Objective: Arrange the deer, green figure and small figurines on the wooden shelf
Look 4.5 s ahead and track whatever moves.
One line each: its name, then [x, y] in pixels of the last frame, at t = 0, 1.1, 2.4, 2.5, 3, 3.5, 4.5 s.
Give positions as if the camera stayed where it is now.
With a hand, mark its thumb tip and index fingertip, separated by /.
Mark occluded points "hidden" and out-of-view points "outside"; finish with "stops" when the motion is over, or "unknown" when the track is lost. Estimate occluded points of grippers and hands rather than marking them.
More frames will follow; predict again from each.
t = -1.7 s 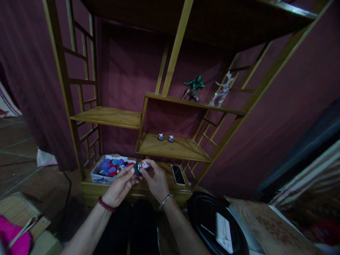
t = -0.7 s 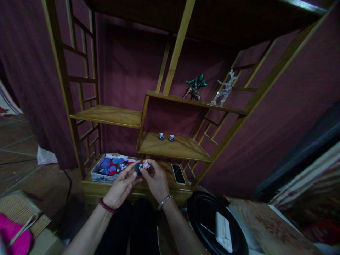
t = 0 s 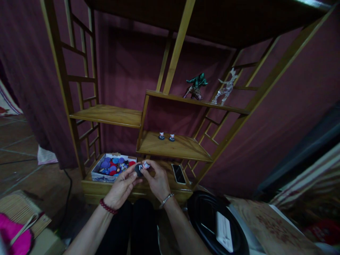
small white cat figurine on dark base: [142, 168] [148, 169] [159, 163] [160, 163] [163, 164] [165, 162] [169, 159]
left hand: [138, 173]/[141, 163] [144, 175]/[146, 167] [156, 169]/[159, 162] [157, 168]/[160, 163] [161, 168]/[163, 163] [162, 166]/[165, 160] [168, 165]/[169, 159]
right hand: [143, 170]/[142, 164] [150, 172]/[147, 163] [160, 165]/[157, 158] [161, 165]/[158, 159] [163, 166]/[160, 160] [166, 165]/[163, 155] [171, 164]/[168, 158]

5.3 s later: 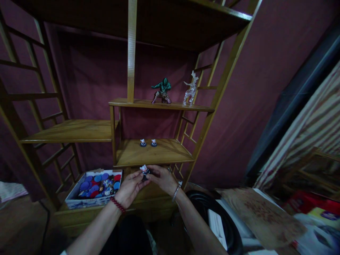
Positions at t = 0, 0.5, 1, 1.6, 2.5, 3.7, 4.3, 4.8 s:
small white cat figurine on dark base: [144, 171] [149, 167] [155, 161] [157, 153] [158, 149] stops
left hand: [145, 174]/[147, 171] [148, 171]/[148, 169] [154, 163]/[155, 162] [152, 161]/[156, 154] [153, 157]/[157, 150] [147, 150]/[148, 145] stops
right hand: [147, 176]/[144, 168] [149, 177]/[147, 167] [154, 169]/[154, 161] [156, 160]/[156, 152] [157, 155]/[156, 149] [158, 152]/[158, 147] stops

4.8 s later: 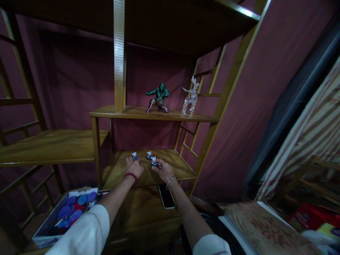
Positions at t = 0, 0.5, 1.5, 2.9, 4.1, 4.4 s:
small white cat figurine on dark base: [155, 161] [154, 162] [154, 163] [140, 159] [138, 156] [138, 156]
small white cat figurine on dark base: [135, 157] [132, 157] [126, 158] stops
left hand: [141, 164]/[141, 160] [139, 164]/[138, 162] [135, 166]/[133, 162] [131, 167]/[130, 162] [135, 168]/[133, 161] [134, 168]/[133, 161]
right hand: [153, 168]/[153, 162] [154, 168]/[154, 162] [154, 168]/[154, 162] [139, 164]/[140, 155] [141, 162]/[141, 153] [149, 159]/[150, 155]

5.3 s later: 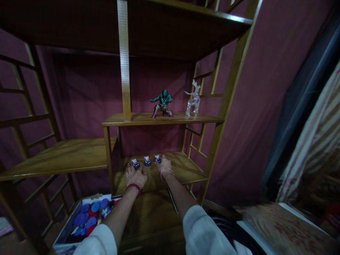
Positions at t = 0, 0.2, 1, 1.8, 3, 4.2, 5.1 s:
right hand: [156, 163]/[159, 158] [157, 162]/[160, 157] [163, 162]/[167, 155] [163, 163]/[167, 158] [145, 166]/[150, 157] [150, 165]/[152, 159] [151, 166]/[153, 160]

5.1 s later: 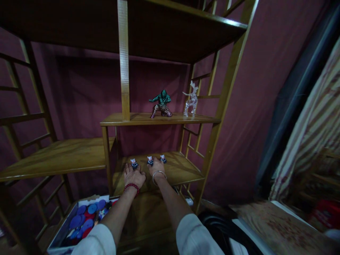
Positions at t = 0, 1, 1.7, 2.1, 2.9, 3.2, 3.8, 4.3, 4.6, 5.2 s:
left hand: [142, 173]/[139, 166] [142, 173]/[139, 166] [136, 172]/[137, 168] [135, 172]/[136, 168] [134, 176]/[137, 173] [137, 180]/[140, 179] [134, 196]/[139, 185] [129, 208]/[136, 192] [126, 218]/[130, 200] [103, 237]/[112, 224]
right hand: [149, 166]/[152, 160] [150, 165]/[154, 162] [142, 170]/[137, 166] [142, 170]/[137, 165] [143, 172]/[138, 167] [142, 175]/[137, 172] [140, 184]/[135, 181] [137, 198]/[131, 195] [132, 207]/[127, 202] [112, 227]/[106, 224]

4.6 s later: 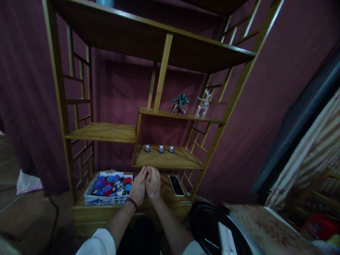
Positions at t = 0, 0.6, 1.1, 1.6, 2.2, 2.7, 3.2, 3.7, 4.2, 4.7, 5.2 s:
left hand: [146, 180]/[149, 170] [126, 192]/[131, 187] [119, 197]/[122, 195] [116, 190]/[115, 196] [114, 191]/[114, 193] [116, 190]/[118, 190] [116, 191]/[118, 191] [106, 186]/[109, 186] [105, 188]/[107, 186] [110, 187]/[111, 184] [114, 187]/[113, 183]
right hand: [151, 174]/[147, 171] [132, 188]/[128, 185] [128, 196]/[123, 193] [122, 197]/[117, 196] [121, 192]/[117, 193] [121, 193]/[119, 193] [122, 191]/[120, 189] [121, 192]/[120, 186] [121, 193]/[119, 189] [120, 193]/[116, 188] [120, 194]/[116, 187]

